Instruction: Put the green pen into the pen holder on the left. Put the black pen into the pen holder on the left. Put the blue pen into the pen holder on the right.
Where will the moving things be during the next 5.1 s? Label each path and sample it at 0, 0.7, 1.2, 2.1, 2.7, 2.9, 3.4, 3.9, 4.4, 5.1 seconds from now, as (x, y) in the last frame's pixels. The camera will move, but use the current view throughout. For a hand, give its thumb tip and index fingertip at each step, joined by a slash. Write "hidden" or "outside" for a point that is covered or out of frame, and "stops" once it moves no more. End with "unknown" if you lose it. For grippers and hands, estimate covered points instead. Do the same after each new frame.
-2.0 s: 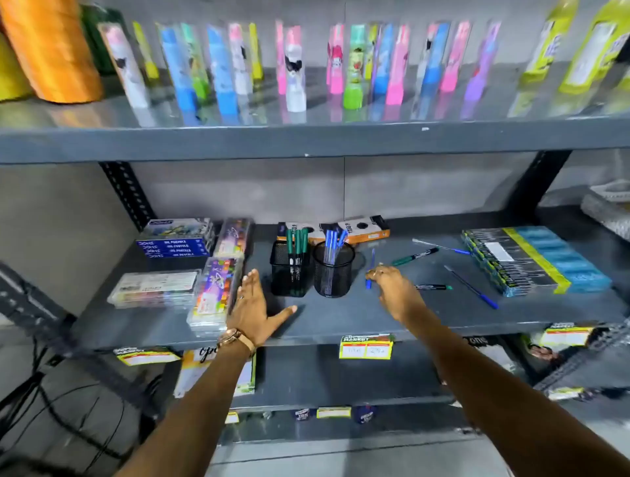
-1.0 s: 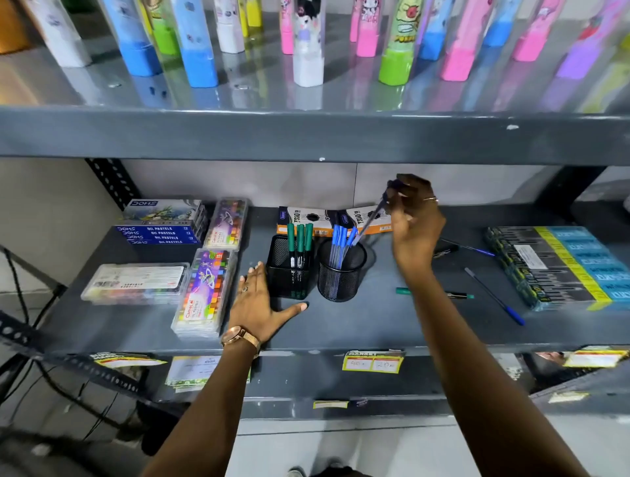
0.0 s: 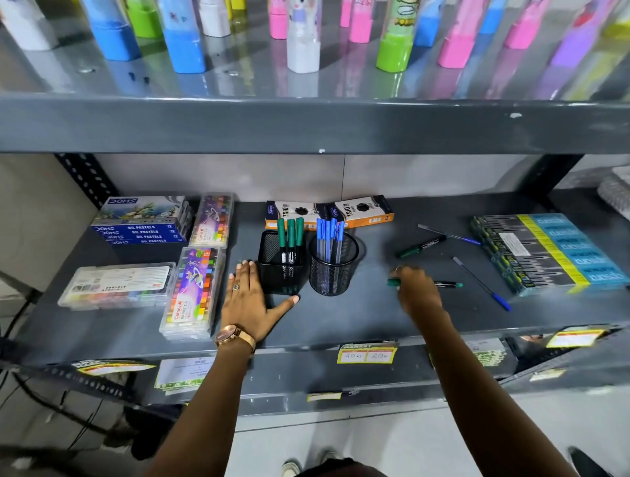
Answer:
green pen: (426, 284) (316, 189) (275, 239) hidden hidden hidden hidden hidden hidden hidden
black pen with green cap: (420, 247) (420, 247) (420, 247) (428, 243) (392, 212) (324, 190) (274, 238) hidden hidden hidden
blue ballpoint pen: (449, 234) (449, 234) (449, 234) (449, 234) (449, 234) (449, 234) (449, 234) (449, 234) (449, 234) (432, 221)
right hand: (407, 288)/(399, 278) (326, 176)/(328, 160) (280, 227)/(274, 212) (405, 258)/(402, 250) (398, 185)/(396, 170) (338, 157)/(342, 154) (272, 225)/(269, 213) (273, 223)/(283, 208) (419, 222)/(417, 215) (449, 225)/(453, 222)

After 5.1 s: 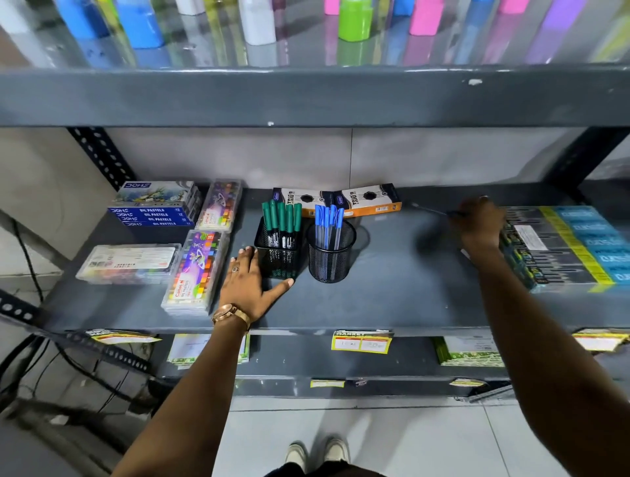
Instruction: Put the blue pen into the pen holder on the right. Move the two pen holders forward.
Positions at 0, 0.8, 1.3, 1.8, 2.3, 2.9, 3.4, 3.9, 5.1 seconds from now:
blue ballpoint pen: (439, 210) (347, 224) (336, 229) hidden hidden hidden hidden hidden hidden
blue ballpoint pen: (488, 277) (488, 277) (488, 277) (489, 277) (426, 271) (376, 186) (336, 226) hidden hidden
square black mesh pen holder: (280, 252) (280, 252) (280, 252) (280, 252) (280, 252) (280, 252) (280, 252) (280, 252) (271, 294)
round black mesh pen holder: (330, 254) (330, 254) (330, 254) (330, 254) (330, 254) (330, 254) (330, 254) (330, 254) (332, 297)
left hand: (291, 279)/(256, 250) (290, 278)/(258, 248) (290, 279)/(257, 248) (289, 280)/(256, 249) (290, 279)/(256, 249) (289, 279)/(256, 248) (289, 278)/(257, 247) (288, 278)/(256, 247) (298, 312)/(251, 289)
right hand: (457, 214)/(462, 212) (354, 207)/(356, 200) (339, 212)/(346, 202) (472, 273)/(481, 262) (455, 287)/(452, 273) (392, 176)/(413, 164) (330, 217)/(339, 201) (326, 212)/(342, 197) (309, 314)/(343, 288)

